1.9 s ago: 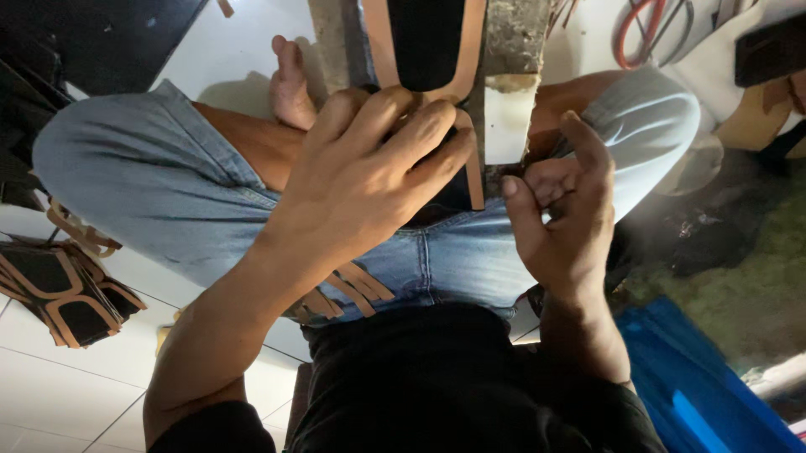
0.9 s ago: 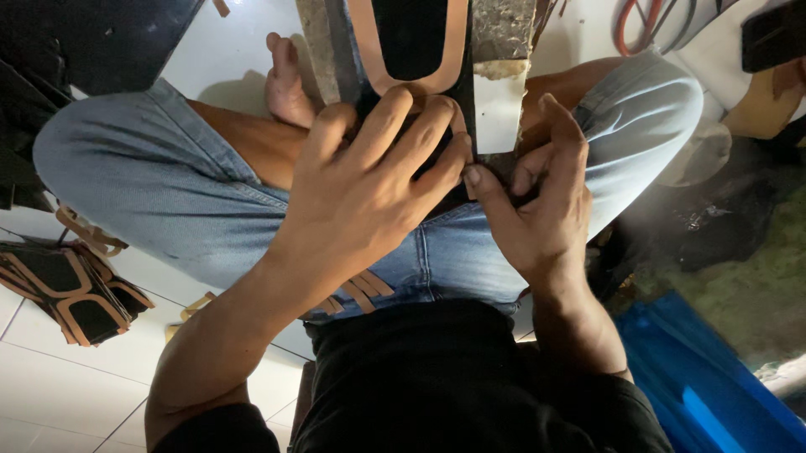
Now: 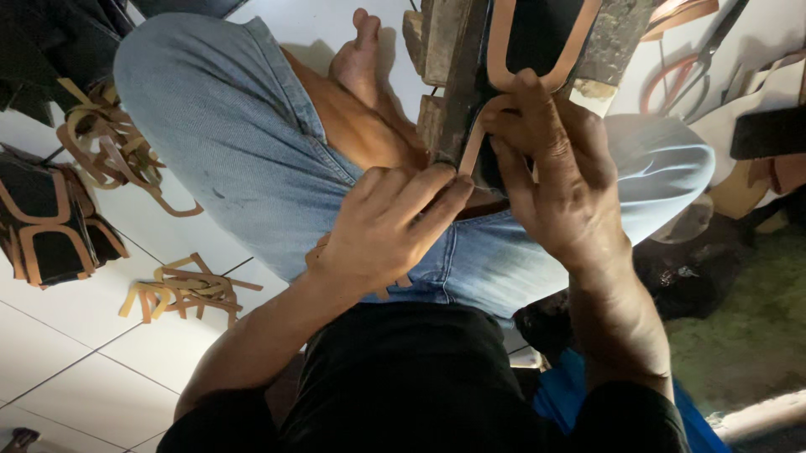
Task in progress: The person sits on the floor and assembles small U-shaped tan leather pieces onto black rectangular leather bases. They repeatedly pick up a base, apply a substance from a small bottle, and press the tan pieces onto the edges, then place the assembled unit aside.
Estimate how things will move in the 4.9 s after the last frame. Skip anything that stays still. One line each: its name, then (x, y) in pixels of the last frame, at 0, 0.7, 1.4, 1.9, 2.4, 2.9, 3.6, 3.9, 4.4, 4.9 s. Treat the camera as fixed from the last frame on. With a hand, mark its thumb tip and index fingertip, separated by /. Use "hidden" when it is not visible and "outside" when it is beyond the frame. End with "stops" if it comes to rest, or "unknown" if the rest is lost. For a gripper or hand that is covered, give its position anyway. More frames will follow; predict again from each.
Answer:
black leather base with tan U-shaped trim: (526, 93) (542, 93) (560, 84) (567, 73) (559, 62) (535, 193) (361, 172) (238, 196) (34, 234) (43, 210)
left hand: (446, 205)/(464, 179) (453, 198)/(467, 179) (489, 159)/(502, 120) (494, 161)/(515, 120) (461, 184)/(469, 179) (512, 204)/(521, 186) (372, 228)/(386, 193) (273, 236)/(279, 208) (45, 244)/(49, 222) (69, 5)/outside
right hand: (497, 130)/(533, 76) (492, 145)/(533, 86) (542, 141)/(590, 85) (576, 157)/(673, 106) (559, 199)/(654, 143) (608, 302)/(713, 212) (488, 222)/(609, 96) (443, 229)/(559, 72) (509, 202)/(532, 141) (604, 160)/(623, 121)

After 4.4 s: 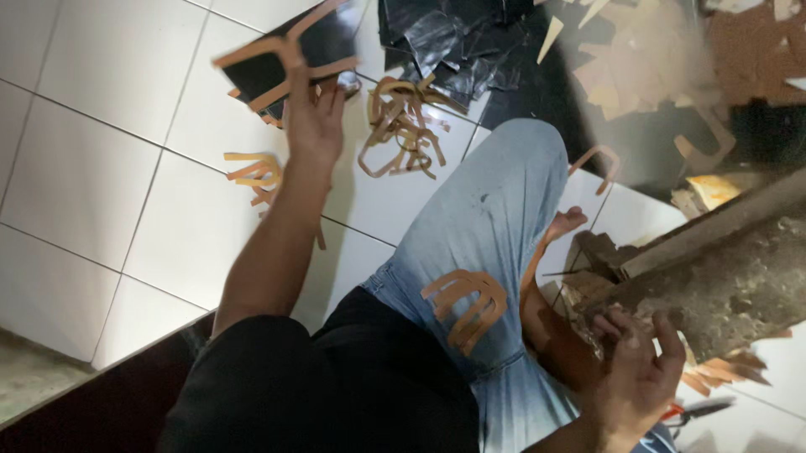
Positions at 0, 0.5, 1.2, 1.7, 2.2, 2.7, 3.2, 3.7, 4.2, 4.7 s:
black leather base with tan U-shaped trim: (290, 57) (311, 50) stops
plain black leather base with traced outlines: hidden (429, 14) outside (683, 267) (700, 274) (719, 312) (746, 356) (740, 355) (742, 346) (748, 343)
left hand: (298, 70)/(307, 64) (448, 31)/outside (536, 39)/outside (677, 273)/(707, 249) (711, 265)/(722, 257) (735, 301)/(754, 279) (772, 350)/(793, 330) (759, 347)/(785, 336) (753, 341)/(773, 331) (760, 338)/(790, 313)
right hand: (628, 339)/(657, 323) (635, 372)/(658, 361) (769, 374)/outside outside outside outside outside outside (743, 415)/(752, 381) (716, 398)/(736, 368)

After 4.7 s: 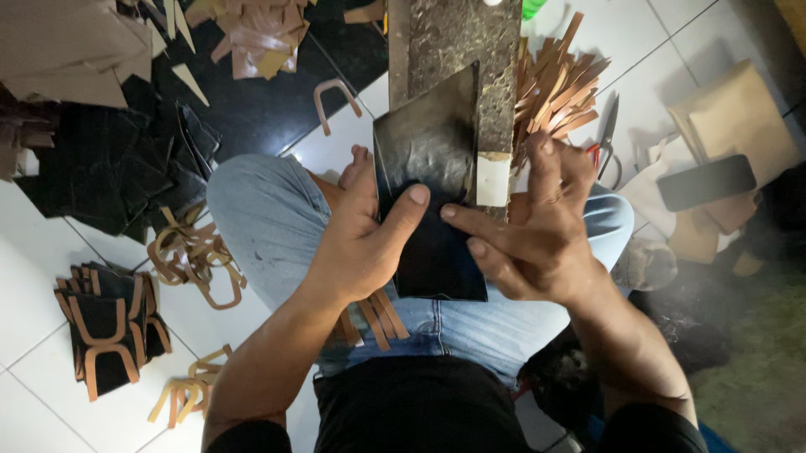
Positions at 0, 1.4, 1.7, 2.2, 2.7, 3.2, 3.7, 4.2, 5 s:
plain black leather base with traced outlines: (431, 199) (420, 158) (417, 154) (411, 144) (456, 167) (440, 186) (422, 164) (419, 150) (439, 177)
left hand: (423, 194)/(425, 153) (427, 233)/(394, 139) (424, 227)/(400, 127) (422, 218)/(399, 133) (361, 227)/(388, 148) (426, 246)/(428, 183) (423, 202)/(412, 134) (419, 184)/(417, 126) (437, 221)/(430, 123)
right hand: (478, 238)/(456, 213) (486, 265)/(477, 218) (481, 260)/(467, 229) (477, 293)/(475, 256) (501, 212)/(559, 141) (531, 99)/(549, 22) outside outside (541, 123)/(504, 123)

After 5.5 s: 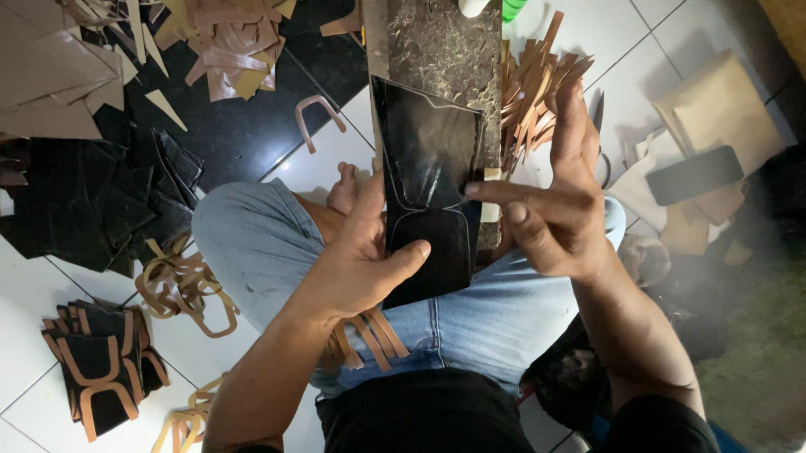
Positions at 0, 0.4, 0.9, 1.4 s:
plain black leather base with traced outlines: (431, 205) (436, 205) (424, 199) (418, 175)
left hand: (429, 253)/(409, 148) (434, 254)/(423, 158) (424, 246)/(403, 145) (416, 223)/(392, 128)
right hand: (512, 205)/(480, 188) (481, 235)/(458, 209) (484, 251)/(466, 224) (492, 277)/(474, 243)

